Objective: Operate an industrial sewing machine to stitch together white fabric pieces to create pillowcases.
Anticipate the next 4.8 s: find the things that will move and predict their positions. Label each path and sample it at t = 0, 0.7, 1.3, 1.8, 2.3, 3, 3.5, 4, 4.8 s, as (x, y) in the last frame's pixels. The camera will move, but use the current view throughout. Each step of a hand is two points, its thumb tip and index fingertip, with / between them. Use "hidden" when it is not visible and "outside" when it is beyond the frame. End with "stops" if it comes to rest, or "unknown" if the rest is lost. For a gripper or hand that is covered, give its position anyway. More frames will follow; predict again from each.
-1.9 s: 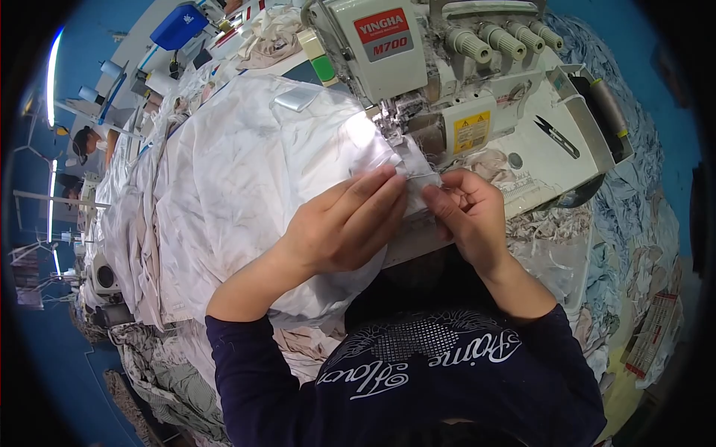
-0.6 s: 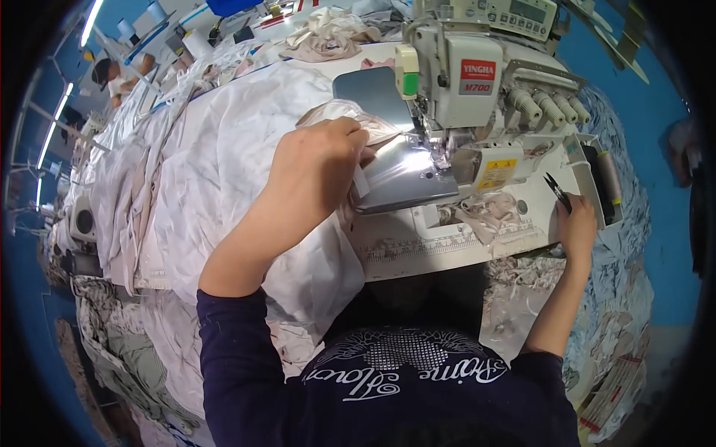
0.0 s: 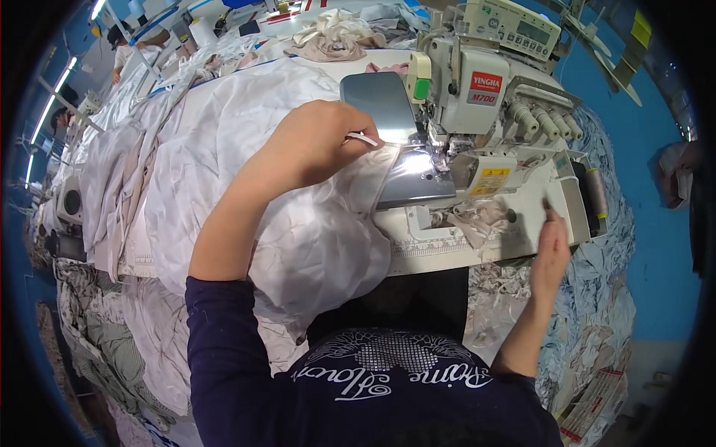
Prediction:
white and beige pillowcase: (280, 201) (288, 205) (255, 195) (244, 212) (241, 230) (233, 301) (323, 272) (334, 270) (397, 299)
black thread snips: (548, 210) (426, 154) (563, 202) (546, 206) stops
left hand: (354, 143)/(365, 139) (369, 150)/(370, 143) (206, 195)/(202, 186) (212, 220)/(206, 213) (244, 268)/(230, 240) (260, 312)/(267, 299) (295, 301)/(303, 295) (293, 301)/(307, 290) (283, 304)/(301, 295)
right hand: (549, 221)/(546, 205) (433, 178)/(442, 159) (563, 210)/(568, 202) (460, 249)/(463, 235) (240, 285)/(244, 209) (293, 326)/(289, 320) (347, 300)/(336, 297) (350, 304)/(345, 299) (387, 303)/(390, 267)

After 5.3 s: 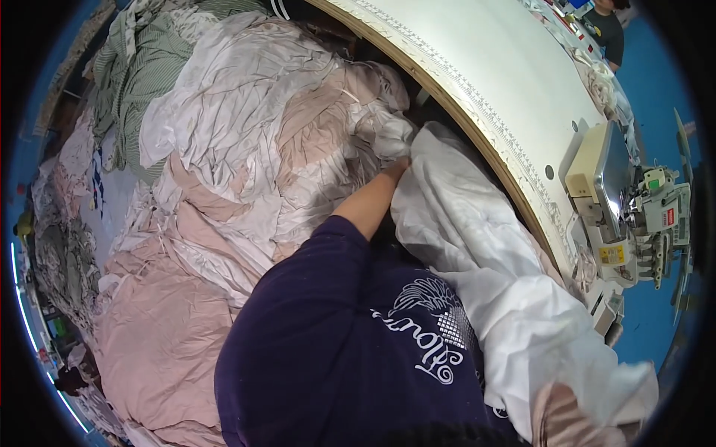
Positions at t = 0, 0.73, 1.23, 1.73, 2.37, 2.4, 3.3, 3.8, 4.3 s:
white and beige pillowcase: (509, 285) (459, 216) hidden hidden hidden hidden hidden hidden hidden
clump of beige fabric scraps: (584, 268) (584, 268) (584, 268) (584, 268) (586, 250) (583, 253) hidden hidden hidden
left hand: (418, 159)/(426, 167) (455, 212)/(470, 190) unknown
right hand: (411, 50)/(426, 45) (459, 201)/(462, 164) (584, 236)/(583, 210) (517, 283)/(518, 274) (528, 251)/(550, 245) (530, 250)/(553, 245) (508, 298)/(518, 293) (479, 153)/(480, 97) (460, 129)/(453, 70)

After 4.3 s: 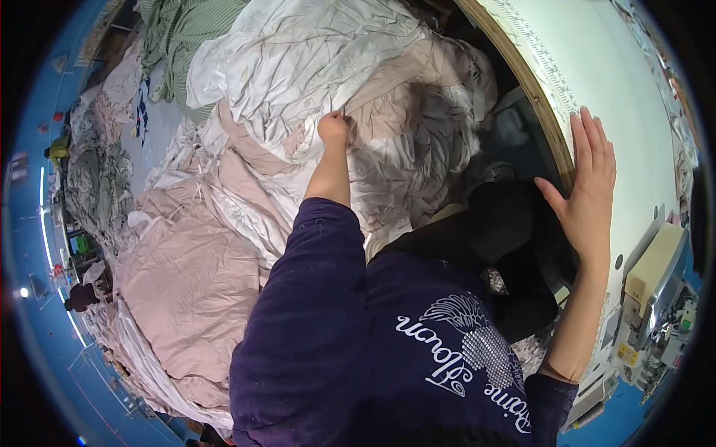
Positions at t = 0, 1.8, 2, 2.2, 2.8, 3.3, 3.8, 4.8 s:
white and beige pillowcase: (386, 106) (463, 227) (475, 231) (469, 223) (468, 234) (482, 249) (467, 243) (299, 193)
left hand: (341, 116)/(338, 117) (393, 179)/(394, 173) (403, 167)/(401, 163) (408, 139)/(397, 140) (472, 173)/(452, 162) (534, 297)/(517, 256) (387, 177)/(399, 152) unknown
right hand: (556, 180)/(577, 115) (526, 329)/(505, 330) (531, 330)/(508, 325) (530, 305)/(507, 300) (474, 295)/(488, 263) (519, 281)/(573, 178) (535, 328)/(558, 330) (419, 338)/(420, 305)

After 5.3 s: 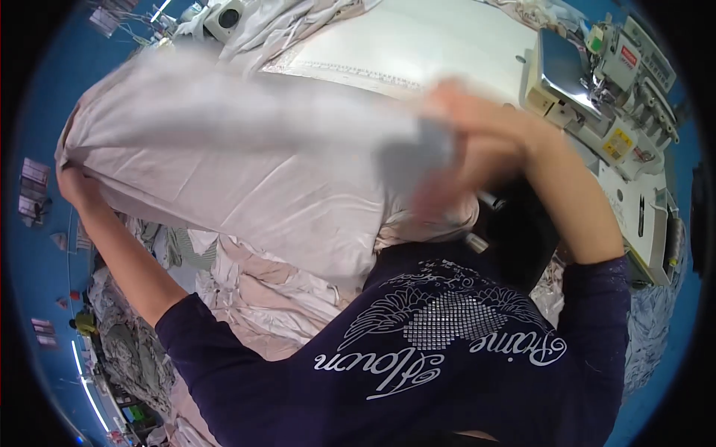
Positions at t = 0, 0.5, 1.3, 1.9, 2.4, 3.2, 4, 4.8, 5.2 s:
white and beige pillowcase: (263, 168) (278, 204) (187, 226) (224, 153) (174, 203) (611, 151) (455, 172) (518, 227) (480, 216)
left hand: (69, 140)/(72, 124) (78, 182)/(78, 175) unknown
right hand: (419, 225)/(409, 187) (389, 126)/(371, 102) (386, 218)/(391, 208) (287, 126)/(281, 76) (302, 146)/(292, 113) unknown

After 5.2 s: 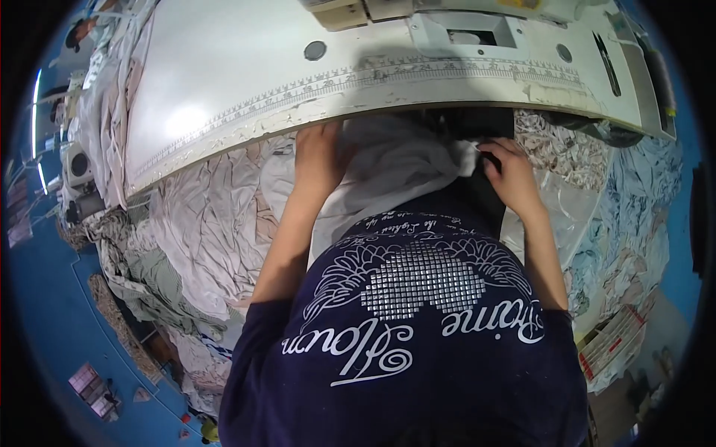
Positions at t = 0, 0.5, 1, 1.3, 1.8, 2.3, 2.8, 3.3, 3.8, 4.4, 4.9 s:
white and beige pillowcase: (392, 168) (294, 196) (366, 185) (247, 152) (207, 208) (250, 51) (305, 51) (319, 60) (317, 57) (355, 69) (356, 61)
left hand: (353, 143)/(344, 117) (373, 192)/(379, 183) (319, 190)/(317, 175) (164, 163)/(137, 175) (191, 167)/(131, 148) unknown
right hand: (491, 162)/(485, 146) (389, 190)/(360, 163) unknown

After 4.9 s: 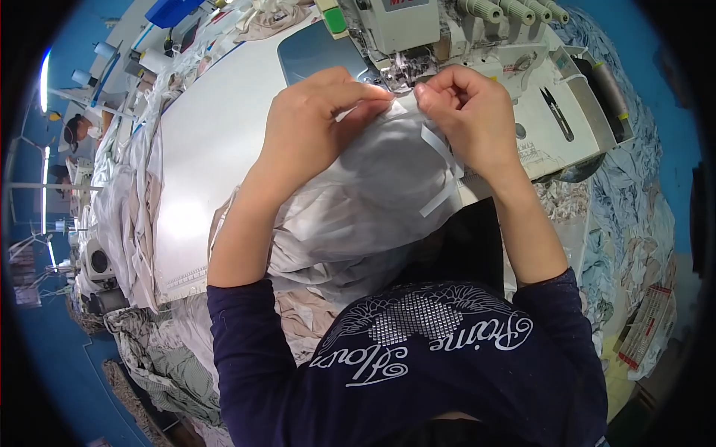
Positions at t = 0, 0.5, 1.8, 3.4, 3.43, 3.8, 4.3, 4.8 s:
white and beige pillowcase: (364, 207) (366, 208) (361, 209) (302, 175) (304, 173) (283, 164) (258, 140) (252, 138)
left hand: (374, 107)/(382, 101) (378, 116)/(393, 93) (364, 149)/(383, 138) (133, 170)/(123, 160) (129, 163)/(120, 154) (84, 107)/(86, 87) unknown
right hand: (421, 92)/(430, 99) (465, 170)/(464, 146) (424, 155)/(418, 163) (417, 145)/(423, 156) (417, 145)/(424, 156) (417, 146)/(425, 157) (416, 145)/(426, 162) (416, 150)/(424, 167)

